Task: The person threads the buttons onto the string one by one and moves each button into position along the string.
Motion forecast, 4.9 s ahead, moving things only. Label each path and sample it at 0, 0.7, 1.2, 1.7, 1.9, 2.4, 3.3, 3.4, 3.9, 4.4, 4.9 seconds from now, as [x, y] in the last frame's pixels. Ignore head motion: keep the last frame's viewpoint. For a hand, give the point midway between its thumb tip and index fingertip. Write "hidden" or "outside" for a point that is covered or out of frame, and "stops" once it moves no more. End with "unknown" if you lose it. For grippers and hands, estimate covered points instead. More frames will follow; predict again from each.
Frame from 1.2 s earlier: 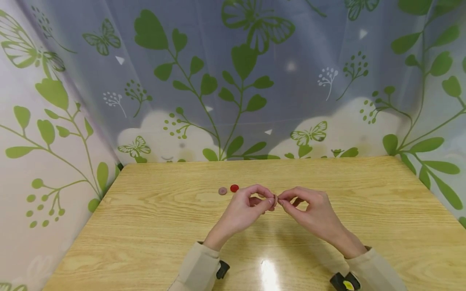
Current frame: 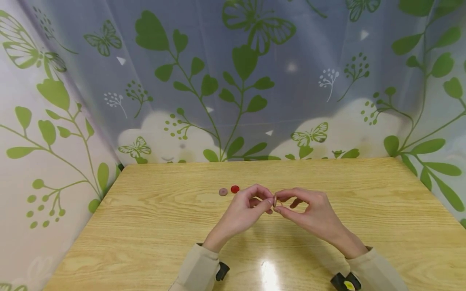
pinkish-brown round button: [275, 201] [275, 201] [277, 202] [278, 203] [279, 204] [279, 205] [281, 206] [281, 206] [283, 206] stops
right hand: [275, 200] [274, 200] [275, 201] [276, 202] [277, 202] [277, 203] [279, 204] [279, 204] [281, 204] stops

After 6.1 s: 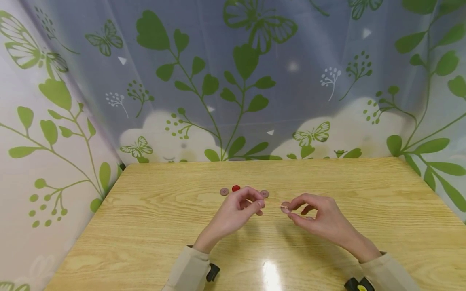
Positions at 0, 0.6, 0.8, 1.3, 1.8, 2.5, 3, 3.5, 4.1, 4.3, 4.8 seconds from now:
pinkish-brown round button: [285, 207] [286, 207] [287, 208] [289, 213] [290, 215] [295, 215] [295, 216] [297, 217] [294, 222] stops

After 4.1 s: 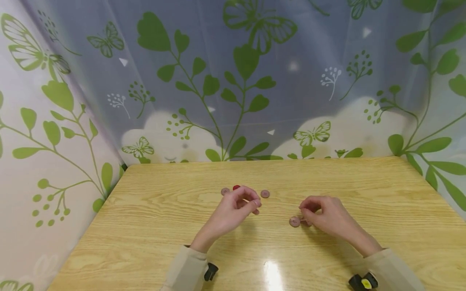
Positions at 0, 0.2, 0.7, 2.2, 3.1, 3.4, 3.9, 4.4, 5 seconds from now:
thin yellow string: [277, 209] [277, 209] [275, 206] [269, 201] [271, 201] [274, 201] [278, 200] [281, 200] [283, 198]
left hand: [258, 200] [259, 201] [262, 201] [265, 198] [264, 198] [259, 192] [263, 187] [265, 188] [266, 190]
right hand: [296, 207] [292, 206] [282, 205] [270, 200] [274, 201] [276, 200] [279, 200] [281, 198] [284, 197]

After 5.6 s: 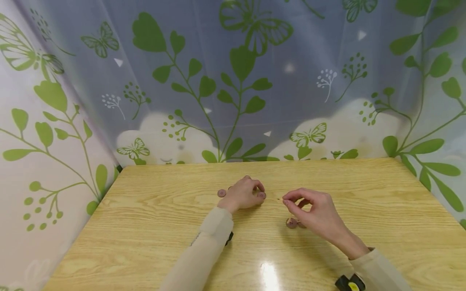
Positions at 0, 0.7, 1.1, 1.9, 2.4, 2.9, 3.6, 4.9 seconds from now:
pinkish-brown round button: [261, 195] [260, 194] [258, 192] [256, 191] [256, 192] [258, 192] [260, 197] [269, 202]
left hand: [262, 192] [261, 191] [261, 188] [258, 188] [258, 190] [259, 191] [259, 193] [268, 200]

